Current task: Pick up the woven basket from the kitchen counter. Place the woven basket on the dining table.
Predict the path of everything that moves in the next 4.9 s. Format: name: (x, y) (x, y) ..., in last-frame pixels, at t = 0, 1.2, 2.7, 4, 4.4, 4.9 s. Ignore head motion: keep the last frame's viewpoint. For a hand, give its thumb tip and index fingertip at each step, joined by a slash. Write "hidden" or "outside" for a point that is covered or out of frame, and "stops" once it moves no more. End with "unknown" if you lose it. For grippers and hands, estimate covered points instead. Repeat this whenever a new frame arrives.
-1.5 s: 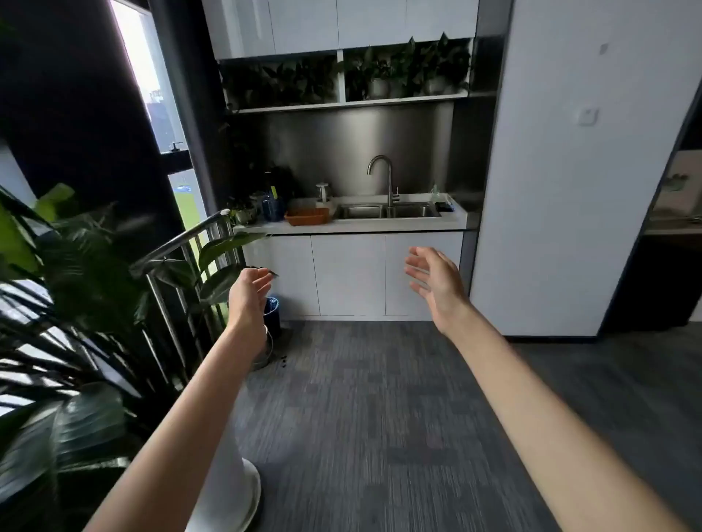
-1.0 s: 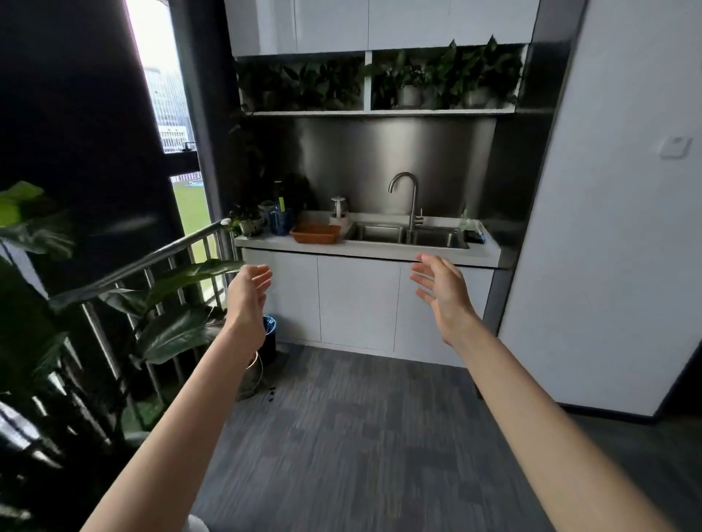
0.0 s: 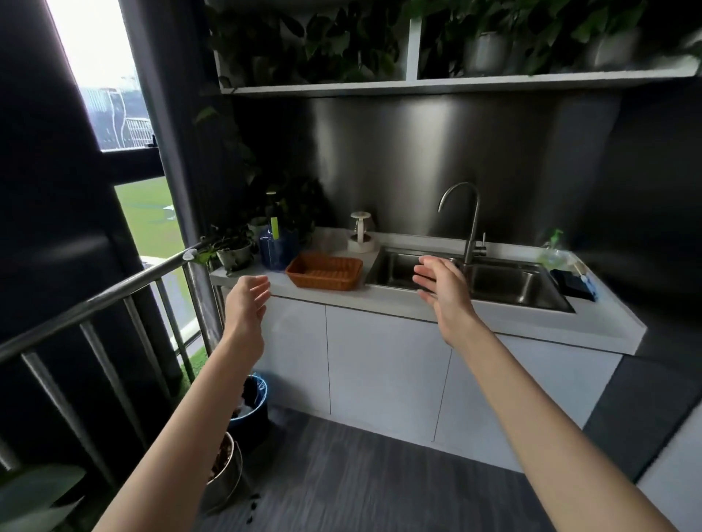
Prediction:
brown woven basket: (324, 271) (324, 271) (404, 238) hidden hidden hidden
left hand: (256, 281)/(271, 276) (283, 249)/(286, 253) (372, 216)/(383, 216) unknown
right hand: (426, 260)/(415, 258) (353, 246)/(350, 250) (442, 251)/(459, 243) unknown

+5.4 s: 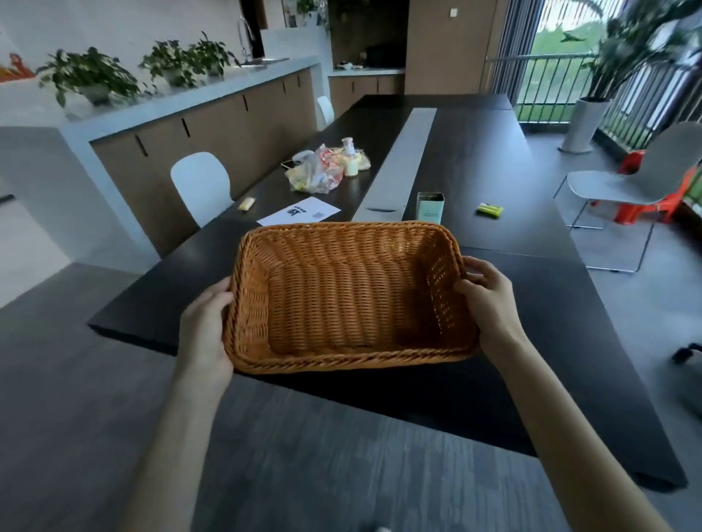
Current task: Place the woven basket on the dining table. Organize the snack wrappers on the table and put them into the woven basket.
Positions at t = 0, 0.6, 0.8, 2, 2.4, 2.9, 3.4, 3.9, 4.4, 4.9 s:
brown woven basket: (351, 296) (355, 259) (353, 273) (359, 282) stops
clear snack wrapper with green and red edges: (264, 280) (264, 280) (264, 280) (264, 280) (264, 280) (264, 283) (264, 291) (288, 328) (298, 329) (298, 329)
left hand: (236, 292)/(248, 271) (296, 252)/(302, 244) (302, 263)/(306, 259) (243, 243)/(244, 243) (236, 275)/(238, 280) (248, 276)/(254, 277) (247, 282)/(253, 283) (271, 316)/(278, 317) (284, 316)/(289, 318) (328, 215)/(337, 214)
right hand: (455, 285)/(454, 261) (413, 259)/(420, 253) (403, 276)/(411, 271) (321, 210)/(326, 208) (277, 258)/(286, 258) (273, 270)/(273, 273) (272, 281)/(275, 283) (297, 319)/(306, 318) (307, 320)/(321, 321) (372, 221)/(376, 224)

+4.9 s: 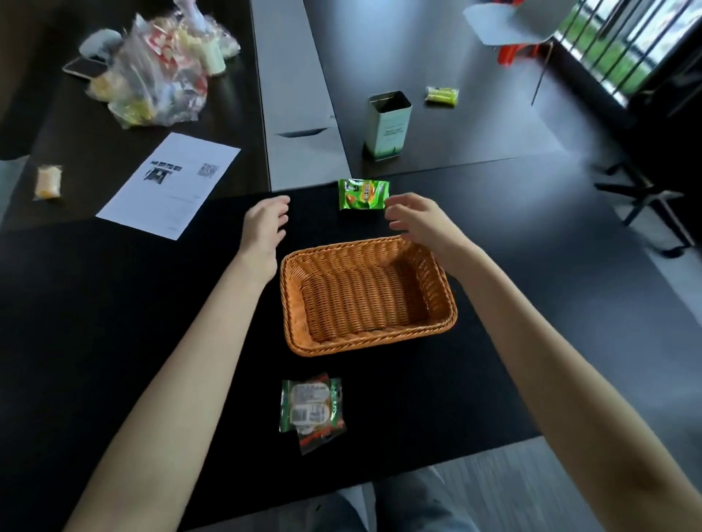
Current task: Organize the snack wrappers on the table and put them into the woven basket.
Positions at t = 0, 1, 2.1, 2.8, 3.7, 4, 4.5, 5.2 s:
green snack packet: (363, 194) (368, 194) (371, 282) (396, 412) (403, 413) stops
left hand: (283, 211)/(290, 199) (351, 184)/(355, 183) (332, 285)/(341, 271) (376, 420)/(378, 404) (573, 264)/(599, 244) outside outside outside
right hand: (387, 212)/(381, 205) (384, 185)/(386, 186) (402, 272)/(402, 255) (417, 402)/(420, 382) outside outside outside outside

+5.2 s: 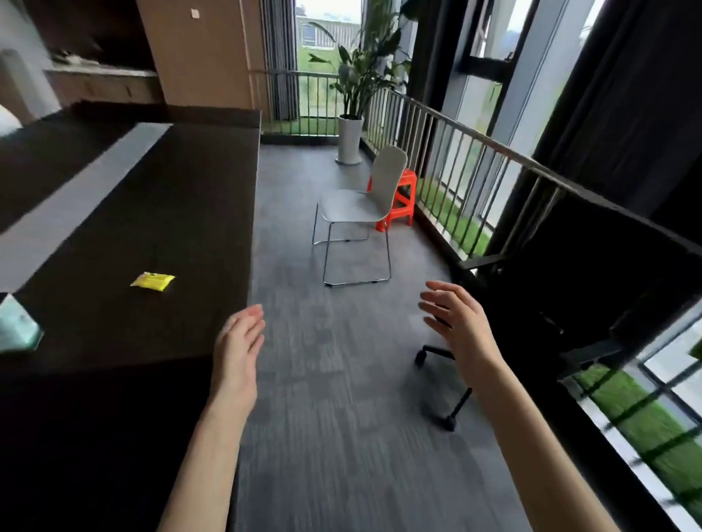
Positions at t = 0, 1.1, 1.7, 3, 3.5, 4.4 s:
yellow snack packet: (152, 282) (152, 282) (152, 282) (122, 215) (200, 246) hidden
left hand: (254, 315)/(266, 301) (194, 220)/(186, 223) (167, 258)/(160, 270) (129, 205)/(112, 216) (227, 236)/(206, 223) unknown
right hand: (431, 295)/(423, 285) (256, 158)/(249, 156) (141, 198)/(136, 203) (125, 192)/(117, 197) (188, 220)/(176, 233) unknown

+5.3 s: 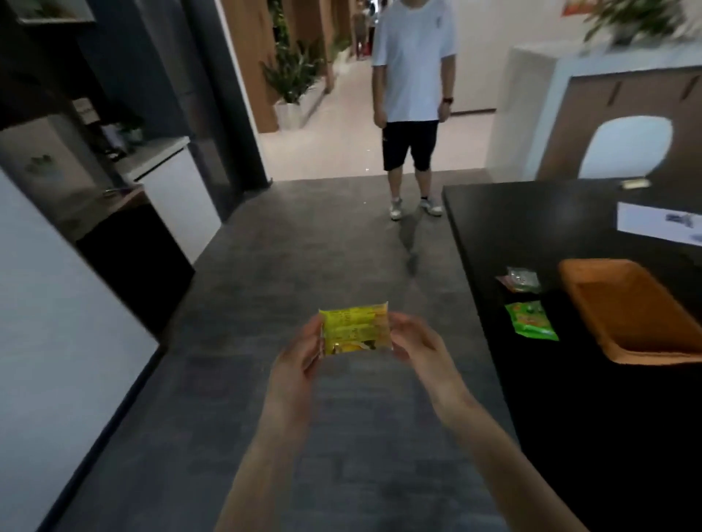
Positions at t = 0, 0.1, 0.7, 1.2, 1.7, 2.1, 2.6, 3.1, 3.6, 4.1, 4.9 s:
yellow snack packet: (354, 329) (376, 296) (536, 240) (572, 346) (552, 362) stops
left hand: (322, 334)/(344, 317) (347, 296)/(367, 285) (510, 220)/(531, 217) (562, 306)/(573, 320) (549, 327)/(551, 321) (584, 234)/(597, 245) (465, 101)/(474, 95) (397, 76)/(402, 72) (414, 67)/(420, 64) (483, 63)/(489, 60) (634, 98)/(639, 100)
right hand: (390, 335)/(381, 324) (401, 298)/(398, 292) (557, 239)/(559, 237) (586, 347)/(591, 351) (560, 371)/(565, 380) (650, 282)/(663, 280) (572, 116)/(567, 111) (474, 83)/(475, 77) (479, 70)/(479, 65) (524, 71)/(524, 67) (616, 121)/(623, 121)

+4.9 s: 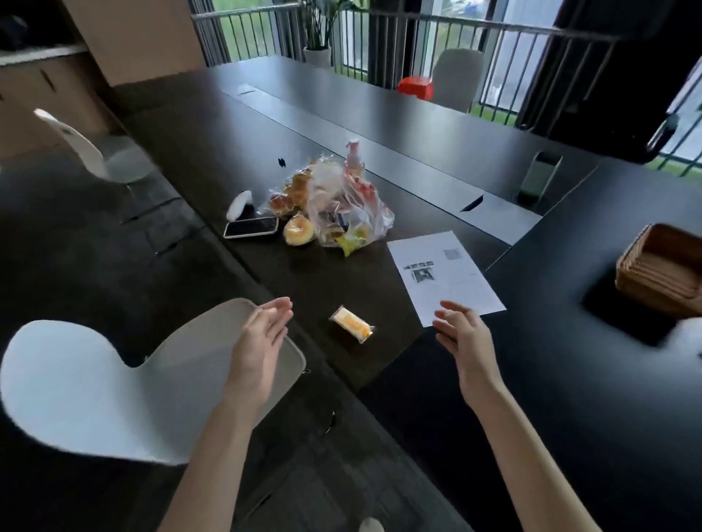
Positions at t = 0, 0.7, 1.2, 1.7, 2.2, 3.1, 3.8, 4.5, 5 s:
small white and orange snack packet: (352, 324) (352, 322) (400, 286) (666, 358) hidden outside outside outside outside
left hand: (274, 310)/(291, 298) (332, 302)/(334, 304) (378, 265)/(394, 268) (598, 316)/(645, 309) unknown
right hand: (443, 312)/(435, 302) (371, 326)/(367, 327) (420, 288)/(426, 288) outside unknown

